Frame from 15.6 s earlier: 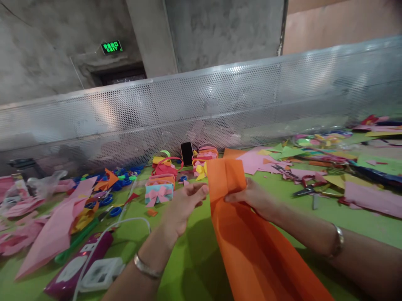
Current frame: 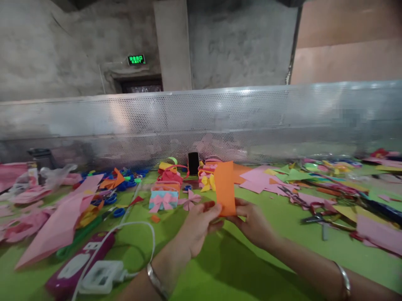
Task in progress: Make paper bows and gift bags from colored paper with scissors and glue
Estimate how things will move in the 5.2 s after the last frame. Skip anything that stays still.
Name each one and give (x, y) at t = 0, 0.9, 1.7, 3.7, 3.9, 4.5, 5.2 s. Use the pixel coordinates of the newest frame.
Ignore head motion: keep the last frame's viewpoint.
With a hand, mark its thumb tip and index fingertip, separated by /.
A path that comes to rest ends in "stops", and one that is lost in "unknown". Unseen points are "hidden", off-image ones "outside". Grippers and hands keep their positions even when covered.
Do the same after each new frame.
large creased orange paper sheet: (225, 189) (230, 191) (231, 186) (235, 190) (238, 195) (240, 197) (240, 192)
left hand: (222, 205)/(222, 205) (223, 212)/(222, 214) (214, 208)/(217, 214) unknown
right hand: (226, 215)/(217, 219) (227, 218)/(231, 224) (229, 206)/(232, 198) (226, 218)/(222, 218) (243, 184)/(248, 166) (227, 211)/(233, 201) (229, 222)/(229, 216)

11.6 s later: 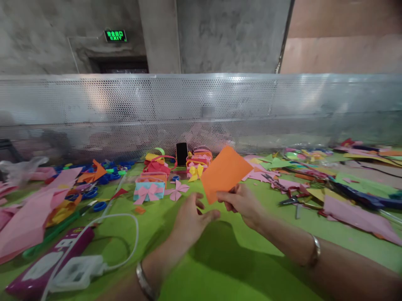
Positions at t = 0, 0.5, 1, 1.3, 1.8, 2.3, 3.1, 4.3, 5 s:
large creased orange paper sheet: (224, 173) (195, 168) (198, 178) (198, 177) (196, 174) (195, 175) (191, 175) (198, 181) (208, 185)
left hand: (219, 210)/(208, 200) (197, 198)/(194, 193) (206, 206)/(203, 191) (206, 201)/(203, 192) (205, 196)/(201, 187) (203, 196)/(199, 187) (197, 194)/(194, 181) (202, 196)/(200, 190) (205, 200)/(206, 195)
right hand: (215, 197)/(221, 202) (215, 193)/(220, 197) (215, 193)/(218, 182) (215, 197)/(216, 191) (215, 191)/(209, 185) (214, 190)/(212, 188) (215, 188)/(210, 185) (214, 206)/(212, 204) (214, 199)/(219, 201)

